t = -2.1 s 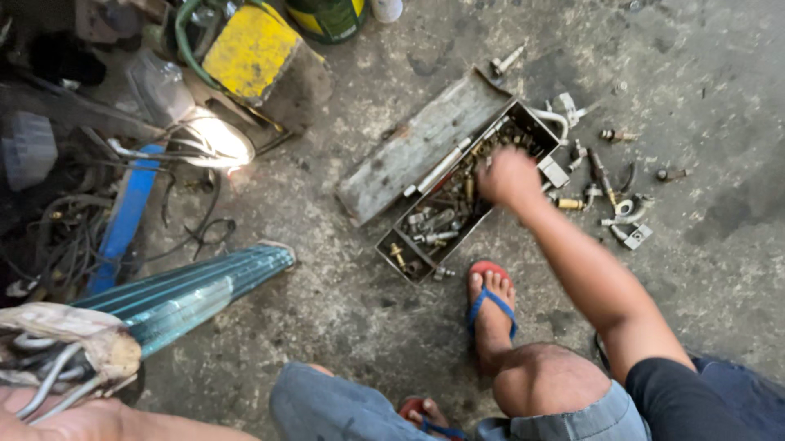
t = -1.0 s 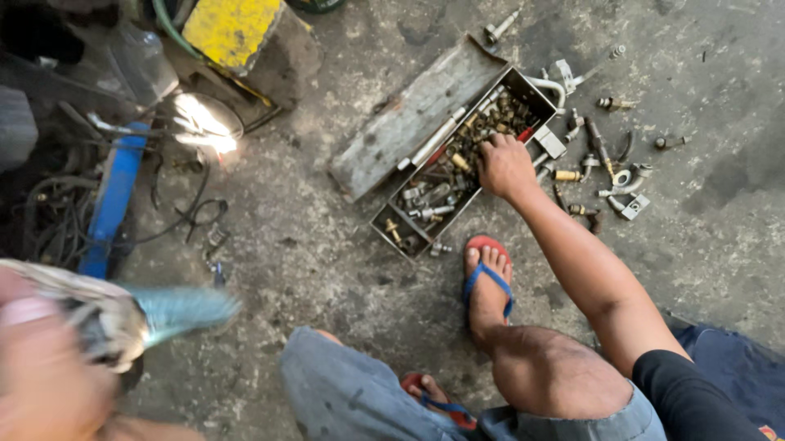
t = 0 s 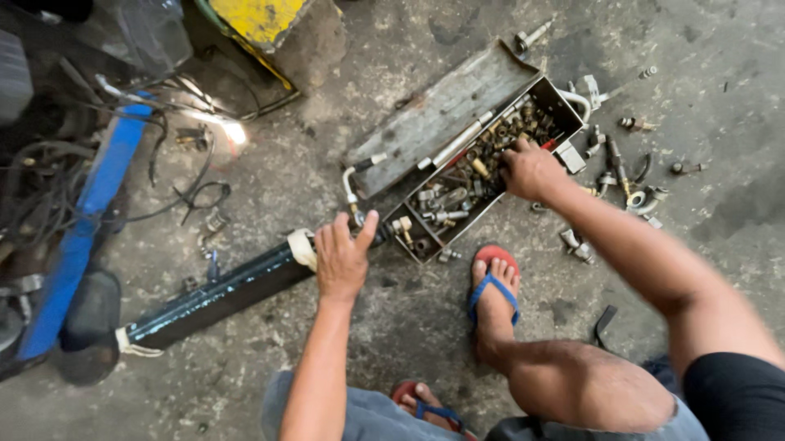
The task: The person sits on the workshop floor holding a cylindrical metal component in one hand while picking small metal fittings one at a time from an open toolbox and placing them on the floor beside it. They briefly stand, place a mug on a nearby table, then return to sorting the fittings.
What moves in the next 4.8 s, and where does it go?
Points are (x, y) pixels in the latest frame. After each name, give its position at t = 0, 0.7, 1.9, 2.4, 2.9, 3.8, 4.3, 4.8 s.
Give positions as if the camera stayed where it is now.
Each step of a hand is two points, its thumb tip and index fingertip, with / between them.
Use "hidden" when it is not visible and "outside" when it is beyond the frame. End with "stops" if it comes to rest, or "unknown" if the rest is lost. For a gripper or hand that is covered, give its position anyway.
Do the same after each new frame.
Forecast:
left hand: (354, 234)/(373, 208) (387, 247)/(382, 205) (393, 250)/(383, 212) stops
right hand: (501, 170)/(505, 156) (539, 153)/(527, 128) (497, 173)/(472, 155) (476, 189)/(461, 179) (500, 184)/(493, 181) (519, 126)/(515, 119) (512, 131)/(509, 128) (506, 154)/(508, 157)

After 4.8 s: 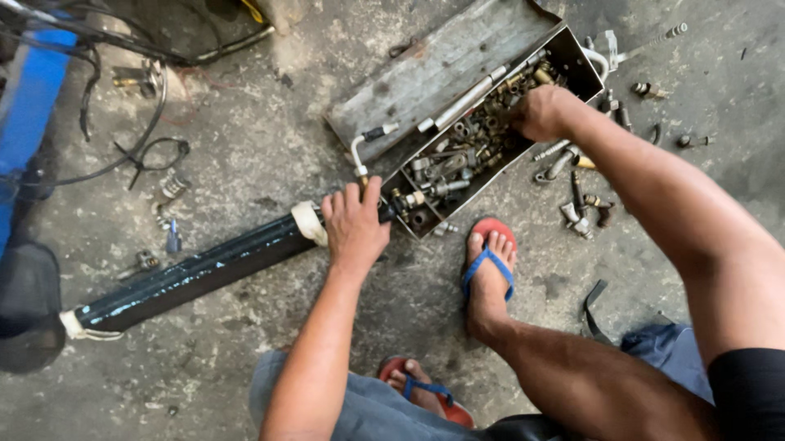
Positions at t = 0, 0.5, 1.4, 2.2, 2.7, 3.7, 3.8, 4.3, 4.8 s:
small brass fitting: hidden hidden hidden (472, 109) (415, 109) stops
right hand: (510, 118)/(512, 121) (518, 110)/(514, 102) (519, 131)/(520, 109) (477, 121)/(465, 101) (422, 123)/(410, 105) (420, 116)/(410, 105) (419, 113)/(410, 105) (415, 94)/(418, 123) (410, 88)/(430, 136)

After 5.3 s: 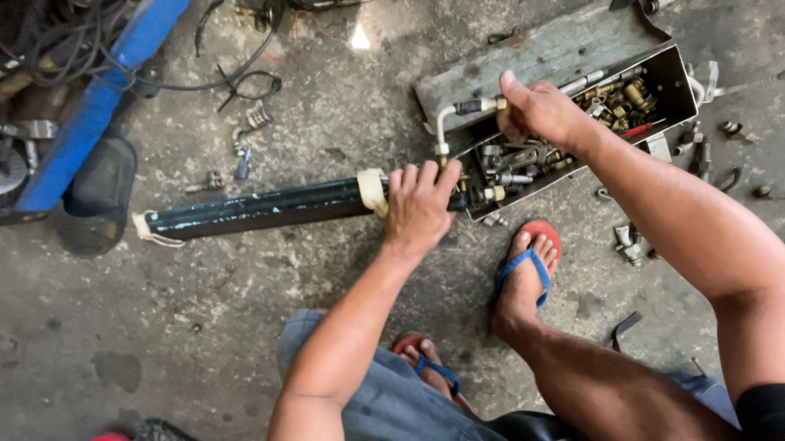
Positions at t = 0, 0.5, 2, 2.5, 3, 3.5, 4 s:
right hand: (502, 83)/(507, 127) (502, 86)/(500, 131) (587, 91)/(581, 92) (595, 151)/(578, 142) (597, 147)/(568, 125) (690, 108)/(654, 91) (705, 90)/(689, 73)

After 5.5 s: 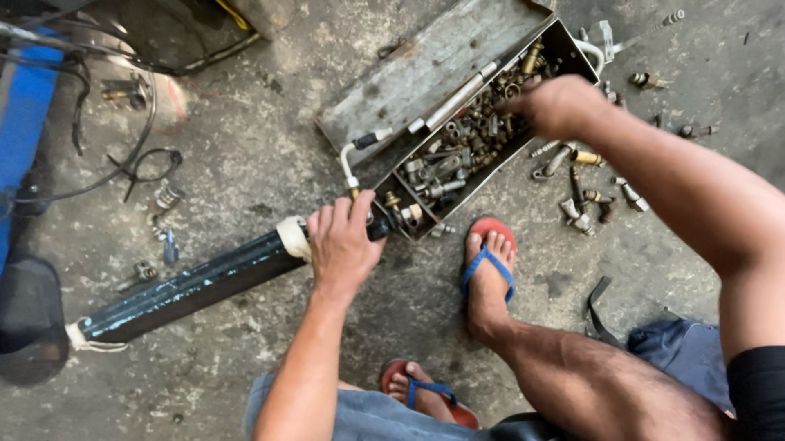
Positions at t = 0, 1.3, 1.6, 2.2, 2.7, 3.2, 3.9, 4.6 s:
left hand: (382, 229)/(370, 192) (382, 232)/(369, 196) (382, 230)/(369, 194) (382, 229)/(369, 194) (379, 227)/(367, 193) (378, 227)/(365, 192) (390, 237)/(379, 200) (398, 246)/(387, 200)
right hand: (535, 116)/(509, 98) (511, 130)/(508, 121) (481, 149)/(474, 144) (464, 161)/(450, 148) (498, 133)/(497, 128) (497, 136)/(502, 135) (519, 104)/(513, 89) (502, 131)/(509, 137)

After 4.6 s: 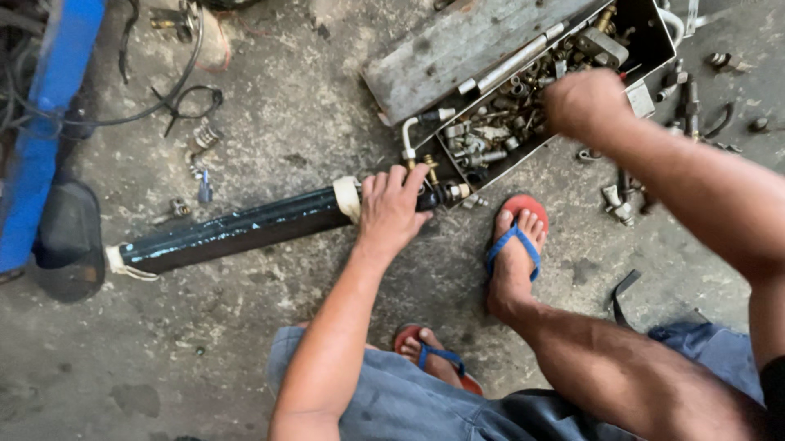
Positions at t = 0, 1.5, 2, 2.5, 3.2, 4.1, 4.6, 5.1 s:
long black and teal metal component with pipes: (267, 224) (209, 207) (209, 207) hidden hidden hidden hidden hidden
left hand: (431, 214)/(427, 165) (412, 278)/(353, 232) unknown
right hand: (556, 105)/(562, 113) (490, 228)/(488, 224) unknown

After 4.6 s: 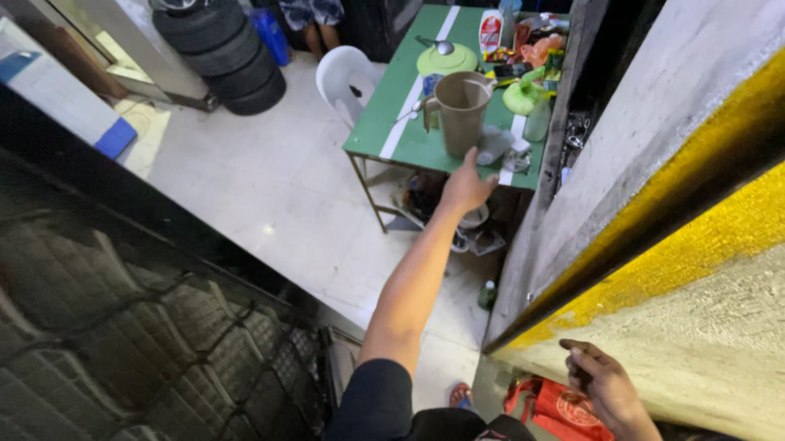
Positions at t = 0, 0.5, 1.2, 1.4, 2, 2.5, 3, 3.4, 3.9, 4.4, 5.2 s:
left hand: (498, 178)/(470, 145) (493, 164)/(458, 131) (498, 170)/(466, 144) (506, 261)/(492, 248) (489, 288)/(472, 268) (488, 167)/(453, 127) (493, 143)/(452, 100) (488, 154)/(448, 112) (481, 157)/(440, 117) (489, 173)/(451, 131) (546, 378)/(568, 370)
right hand: (575, 353)/(561, 344) (605, 360)/(591, 352) (628, 355)/(611, 346) (636, 361)/(619, 351) (631, 391)/(613, 381) (644, 389)/(624, 378) (645, 399)/(626, 385) (649, 400)/(629, 389) (645, 395)/(626, 385) (644, 385)/(626, 376) (643, 393)/(622, 380)

